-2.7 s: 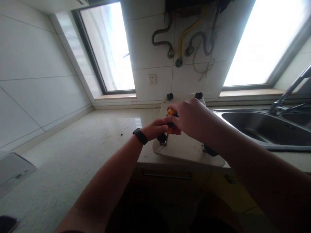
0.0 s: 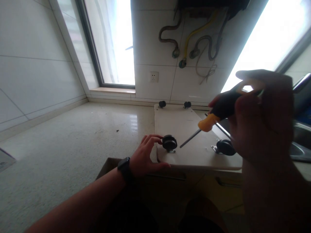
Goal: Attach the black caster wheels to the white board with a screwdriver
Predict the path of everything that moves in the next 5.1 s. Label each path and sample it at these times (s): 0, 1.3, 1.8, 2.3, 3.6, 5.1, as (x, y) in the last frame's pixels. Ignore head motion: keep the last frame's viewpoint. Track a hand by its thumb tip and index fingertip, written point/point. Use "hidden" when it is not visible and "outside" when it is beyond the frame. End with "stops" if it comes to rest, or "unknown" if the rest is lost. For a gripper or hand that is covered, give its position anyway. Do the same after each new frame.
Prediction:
orange and black screwdriver: (211, 119) (182, 124) (185, 118) (199, 128) (209, 144) (217, 149)
black caster wheel: (169, 142) (178, 145) stops
small screw: (118, 131) (118, 131) (118, 131) (118, 131) hidden (171, 148)
left hand: (169, 168)/(162, 144) (163, 156)/(168, 145) (154, 143)/(158, 136) (116, 131)/(118, 127) (127, 128)/(127, 123) (163, 151)/(169, 131)
right hand: (236, 100)/(240, 78) (190, 113)/(185, 94) (202, 107)/(206, 91) (226, 116)/(226, 111) (244, 135)/(239, 131) (251, 148)/(262, 139)

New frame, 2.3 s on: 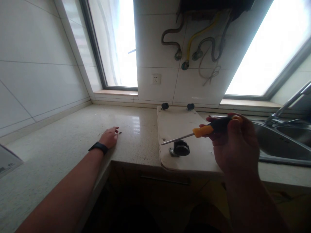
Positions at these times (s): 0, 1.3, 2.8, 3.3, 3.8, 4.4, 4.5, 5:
orange and black screwdriver: (204, 131) (215, 148) (224, 155) (220, 152) (219, 140) (217, 121) (211, 118) (191, 125)
small screw: (120, 133) hidden (170, 153) (169, 150) (169, 149) (183, 142) (180, 141) (167, 147)
left hand: (118, 133)/(121, 129) (130, 130)/(130, 125) (166, 155)/(172, 135) (165, 152)/(172, 135) (166, 152)/(169, 132) (170, 156)/(175, 145) (171, 155)/(170, 140) (171, 155)/(160, 136)
right hand: (233, 120)/(233, 115) (253, 140)/(248, 135) (261, 154)/(274, 145) (256, 151)/(261, 145) unknown

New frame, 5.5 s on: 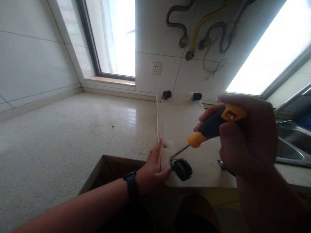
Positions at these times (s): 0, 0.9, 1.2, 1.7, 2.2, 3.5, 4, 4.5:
orange and black screwdriver: (200, 137) (196, 138) (196, 137) (197, 136) (198, 135) (192, 138) (186, 139) (189, 136)
right hand: (221, 126)/(224, 98) (207, 133)/(207, 105) (207, 130)/(205, 104) (207, 128)/(206, 102) (211, 126)/(211, 102) (199, 137)/(201, 108) (196, 138)/(191, 107) (197, 125)/(185, 108)

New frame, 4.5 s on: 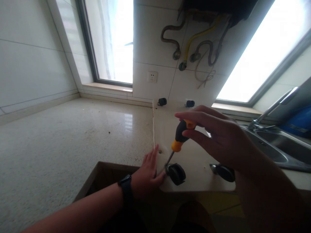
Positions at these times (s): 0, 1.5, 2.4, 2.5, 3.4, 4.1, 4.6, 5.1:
orange and black screwdriver: (179, 141) (184, 145) (185, 140) (183, 142) (186, 143) (185, 143) (187, 144) (190, 147)
left hand: (166, 173)/(158, 146) (184, 149)/(192, 146) (185, 155)/(187, 150) (190, 164)/(184, 148) (192, 159)/(184, 152) (194, 164)/(185, 149) (185, 155)/(189, 153) (191, 163)/(189, 155)
right hand: (185, 132)/(175, 117) (196, 138)/(180, 125) (185, 139)/(184, 133) (179, 132)/(186, 131) (181, 136)/(192, 135) (180, 136)/(187, 129) (192, 143)/(188, 128) (197, 143)/(187, 129)

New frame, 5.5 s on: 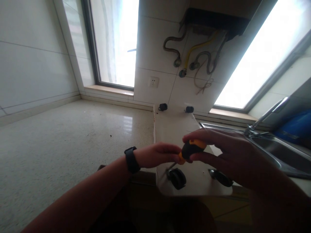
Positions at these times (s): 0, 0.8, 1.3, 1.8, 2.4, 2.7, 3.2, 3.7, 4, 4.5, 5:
orange and black screwdriver: (186, 153) (186, 153) (186, 152) (185, 149) (187, 151) (184, 152) (184, 148) (180, 150) (181, 148) (183, 150) (182, 146)
left hand: (181, 161)/(189, 159) (187, 163)/(194, 161) (197, 176)/(185, 156) (187, 162)/(190, 157) (189, 165)/(190, 160) (182, 164)/(188, 158) (189, 166)/(184, 155) (184, 165)/(187, 158) (188, 168)/(183, 155) (189, 168)/(185, 158) (184, 158)/(189, 156)
right hand: (191, 152)/(187, 142) (197, 153)/(183, 140) (181, 146)/(203, 146) (194, 147)/(187, 136) (195, 149)/(188, 134) (192, 147)/(184, 137) (179, 142)/(193, 139) (187, 145)/(181, 136) (181, 144)/(190, 135) (189, 151)/(178, 136) (180, 143)/(185, 133)

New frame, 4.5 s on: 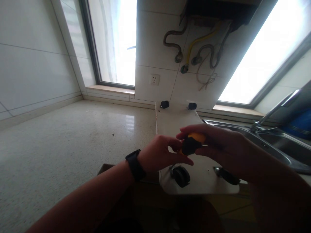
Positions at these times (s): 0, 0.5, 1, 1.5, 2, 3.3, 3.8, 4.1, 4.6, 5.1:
orange and black screwdriver: (187, 148) (186, 143) (188, 145) (186, 145) (187, 144) (195, 147) (221, 139) (212, 146) (208, 148) (206, 148)
left hand: (194, 166)/(190, 156) (188, 156)/(193, 154) (197, 161)/(194, 154) (190, 160)/(196, 156) (196, 162)/(184, 148) (191, 157)/(194, 157) (177, 146)/(186, 151) (179, 149)/(182, 147) (186, 191)/(191, 172) (179, 185)/(184, 170)
right hand: (194, 148)/(181, 133) (183, 140)/(189, 130) (196, 142)/(182, 125) (187, 140)/(186, 129) (185, 140)/(189, 130) (193, 148)/(193, 135) (239, 118)/(240, 119) (218, 130)/(213, 132) (219, 134)/(213, 135) (222, 136)/(218, 138)

